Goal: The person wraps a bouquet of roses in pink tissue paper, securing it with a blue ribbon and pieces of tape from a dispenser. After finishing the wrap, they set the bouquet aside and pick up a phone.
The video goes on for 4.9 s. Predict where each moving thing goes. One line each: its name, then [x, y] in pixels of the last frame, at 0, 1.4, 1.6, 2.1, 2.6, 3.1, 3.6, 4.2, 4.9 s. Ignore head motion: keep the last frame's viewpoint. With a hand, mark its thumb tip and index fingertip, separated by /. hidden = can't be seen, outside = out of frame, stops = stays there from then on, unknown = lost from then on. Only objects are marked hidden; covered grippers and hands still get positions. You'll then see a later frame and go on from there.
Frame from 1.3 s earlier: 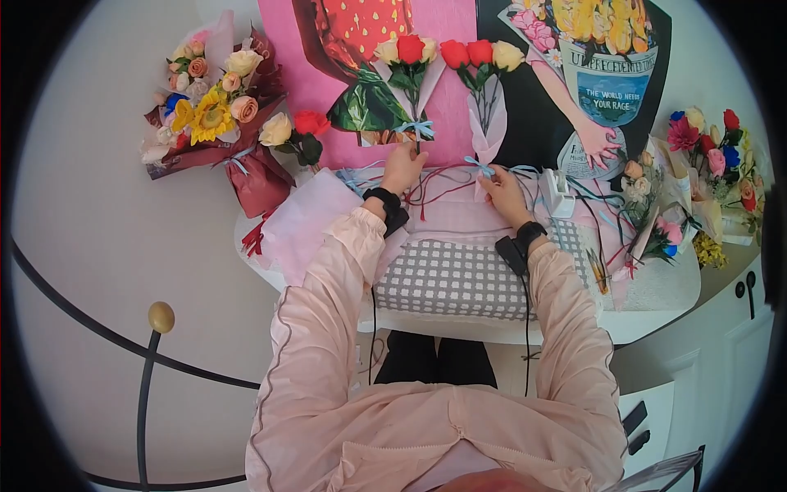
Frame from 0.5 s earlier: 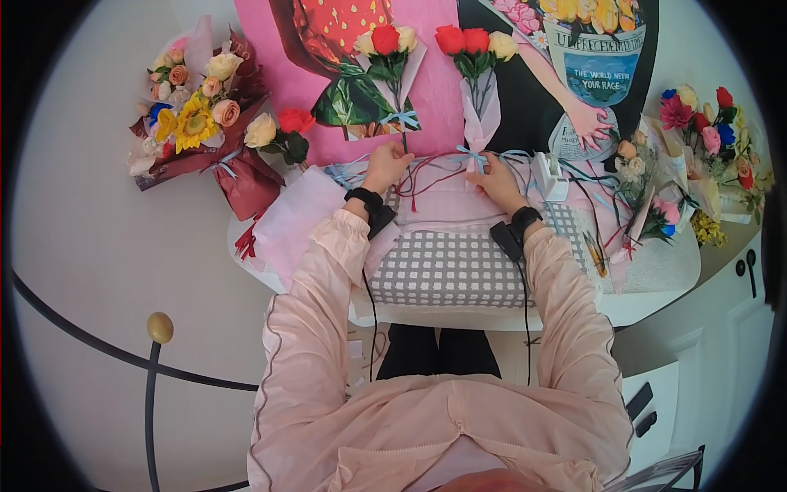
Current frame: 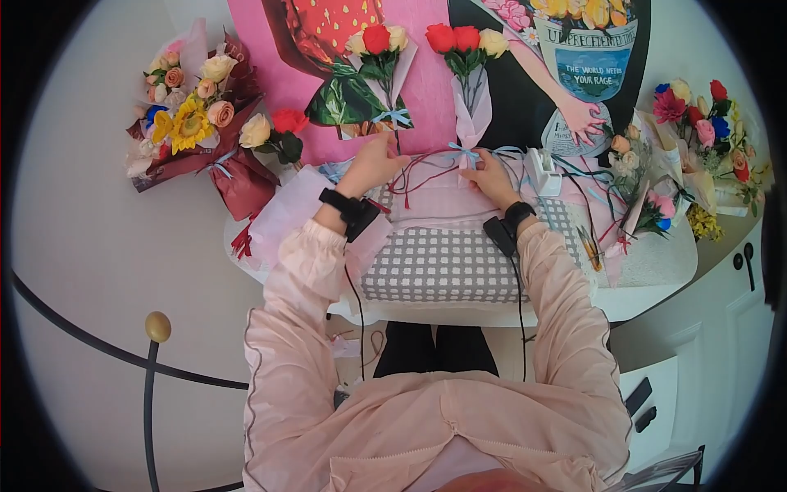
pair of red and cream roses: [275, 133] [275, 133] [275, 133] [275, 133] [275, 133] [275, 133] [275, 133] [293, 145] [284, 132]
left hand: [406, 160]/[394, 147] [333, 296]/[335, 280] [371, 298]/[365, 278] [442, 302]/[442, 285] [446, 280]/[446, 271] [433, 269]/[432, 249] [356, 260]/[345, 239] [304, 169]/[286, 162] [303, 160]/[294, 155]
right hand: [460, 172]/[467, 153] [513, 222]/[509, 194] [513, 241]/[509, 219] [491, 183]/[490, 176] [459, 163]/[462, 162] [470, 157]/[473, 157] [469, 159]/[473, 156] [383, 164]/[390, 146] [380, 139]/[383, 142]

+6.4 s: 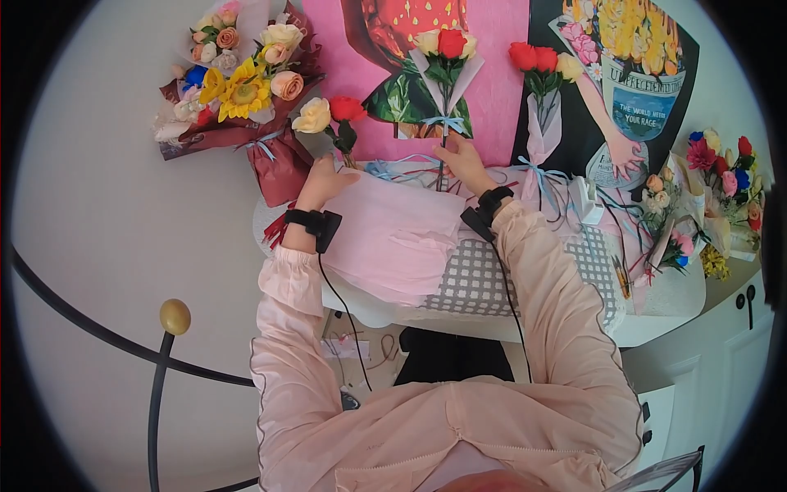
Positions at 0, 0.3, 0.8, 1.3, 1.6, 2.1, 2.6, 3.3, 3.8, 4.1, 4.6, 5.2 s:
bunch of two red roses and one cream rose: [541, 86] [541, 86] [539, 88] [530, 82] [535, 84] [535, 82] [535, 201] [508, 221] [508, 221] [508, 221] [511, 225] [516, 229]
pink tissue paper sheet: [541, 140] [541, 140] [539, 143] [532, 135] [534, 137] [533, 137] [541, 260] [507, 269] [507, 269] [507, 269] [517, 279] [523, 278]
light blue ribbon: [534, 169] [534, 169] [532, 168] [524, 162] [526, 162] [525, 162] [540, 287] [522, 317] [502, 290] [506, 294] [534, 300] [525, 308]
left hand: [355, 176]/[331, 155] [363, 200]/[344, 164] [519, 328]/[527, 302] [520, 301]/[525, 286] [520, 300]/[524, 285] [518, 298]/[522, 283] [517, 303]/[511, 268] [508, 323]/[504, 325] [473, 290]/[473, 297] [488, 304]/[486, 309] [498, 359]/[491, 362] [514, 315]/[512, 306]
right hand: [434, 148]/[441, 145] [483, 164]/[483, 152] [532, 172]/[536, 165] [524, 164]/[524, 165] [522, 171]/[528, 160] [522, 169]/[523, 169] [537, 294]/[530, 297] [526, 326]/[523, 329] [567, 305]/[562, 313] [576, 310]/[588, 296] [513, 314]/[498, 312] [511, 329]/[504, 321]

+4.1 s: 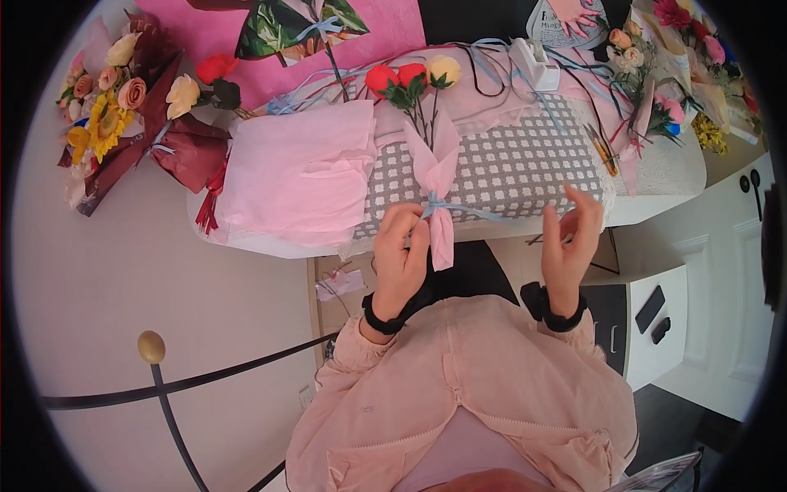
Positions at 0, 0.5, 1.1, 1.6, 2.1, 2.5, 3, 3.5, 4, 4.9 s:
bunch of two red roses and one cream rose: [419, 111] [423, 115] [430, 118] [466, 106] stops
pink tissue paper sheet: [435, 172] [452, 180] [460, 177] [488, 169] [486, 169] [482, 174] [480, 177] [489, 178] stops
light blue ribbon: [439, 204] [465, 212] [472, 214] [499, 211] [519, 213] [639, 54] [595, 99] stops
left hand: [421, 221]/[422, 227] [433, 302]/[429, 304] [463, 224]/[458, 214] [461, 313]/[469, 297] [490, 237]/[484, 218] [482, 237]/[477, 229] [468, 223]/[460, 235] [456, 228]/[450, 223] [470, 218]/[473, 203] [446, 225]/[453, 222]
right hand: [543, 205]/[556, 185] [460, 224]/[442, 224] [463, 243]/[454, 233] [484, 213]/[483, 216] [512, 192]/[512, 207] [636, 31]/[638, 33] [492, 183]/[492, 171] [554, 182]/[552, 165] [510, 213]/[503, 201] [528, 258]/[517, 244]

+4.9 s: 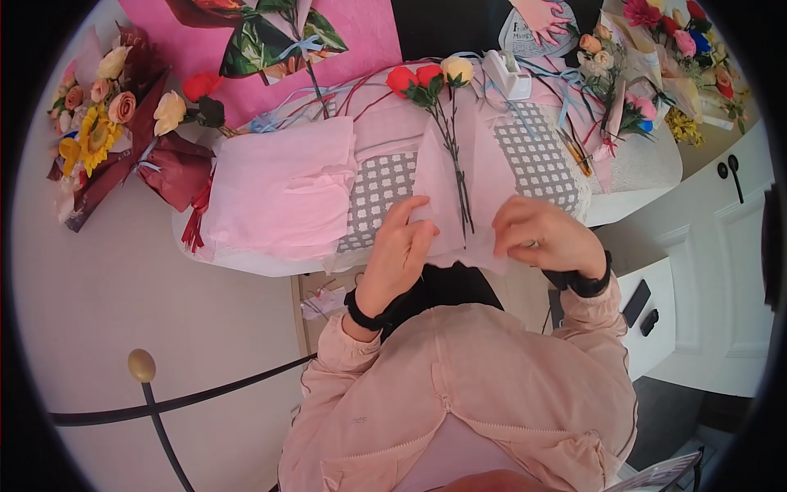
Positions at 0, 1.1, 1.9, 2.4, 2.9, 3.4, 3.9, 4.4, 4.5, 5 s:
bunch of two red roses and one cream rose: [443, 117] [443, 117] [444, 119] [496, 68] [479, 113] [490, 115] [501, 77] [510, 61] [463, 79] [521, 82]
pink tissue paper sheet: [464, 184] [459, 186] [455, 200] [471, 198] [426, 148] [426, 150] [428, 149] [438, 164] [435, 166] [424, 153]
left hand: [427, 232]/[433, 229] [365, 209]/[354, 207] [471, 293]/[484, 256] [399, 208]/[388, 174] [342, 177]/[340, 155] [462, 224]/[460, 177] [432, 230]/[464, 192] [445, 258]/[468, 219] [453, 260]/[468, 214] [459, 221]/[442, 170]
right hand: [508, 258]/[497, 245] [550, 168]/[551, 163] [455, 167]/[475, 167] [519, 142]/[527, 155] [498, 156]/[483, 157] [520, 164]/[496, 156] [511, 124]/[499, 121] [525, 118]/[507, 123] [490, 123]/[476, 131] [529, 127]/[517, 123]

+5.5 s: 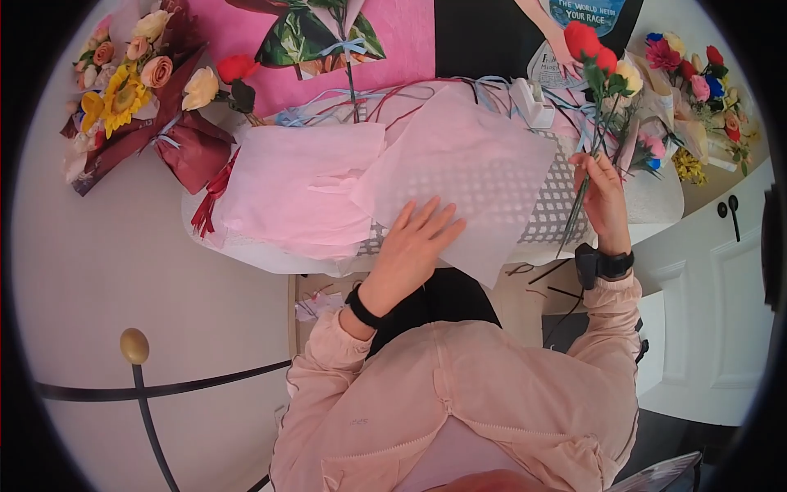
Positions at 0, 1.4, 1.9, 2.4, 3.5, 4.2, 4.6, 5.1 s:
bunch of two red roses and one cream rose: [603, 118] [478, 101] [452, 120] stops
left hand: [428, 253]/[461, 218] [467, 266]/[471, 215] [447, 258]/[465, 223] [434, 261]/[449, 236] [379, 219]/[359, 189] [381, 197]/[368, 174] [411, 203]/[406, 183] [436, 260]/[461, 237]
right hand: [590, 159]/[582, 162] [484, 141]/[492, 153] [459, 152]/[464, 157] [498, 211]/[487, 181] [476, 249]/[472, 205] [471, 244]/[470, 201] [472, 238]/[470, 201] [538, 257]/[510, 230]

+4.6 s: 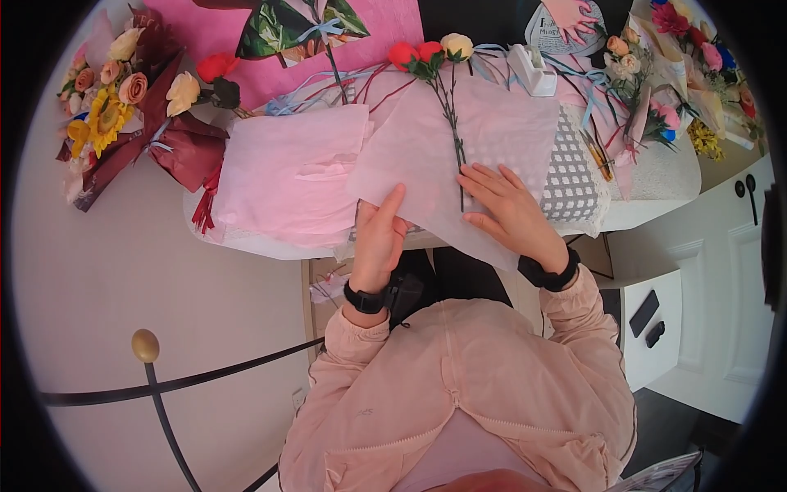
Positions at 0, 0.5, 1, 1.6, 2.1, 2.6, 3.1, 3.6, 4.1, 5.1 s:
pink tissue paper sheet: [456, 165] [458, 163] [457, 154] [456, 153] [453, 152] [451, 149] [451, 149] [451, 148] [478, 137] [498, 141]
left hand: [397, 186]/[394, 164] [429, 245]/[453, 220] [445, 225]/[444, 221] [427, 201]/[423, 199] [475, 207]/[478, 181] [481, 222]/[486, 195] [386, 230]/[398, 206] [373, 208]/[382, 193] [470, 198]/[433, 151] [475, 186]/[478, 172]
right hand: [467, 219]/[464, 179] [542, 237]/[509, 210] [509, 208]/[512, 202] [479, 161]/[490, 161] [481, 162]/[496, 161] [481, 184]/[477, 162] [458, 202]/[459, 177] [459, 205]/[458, 179] [467, 203]/[463, 178] [544, 177]/[551, 159]

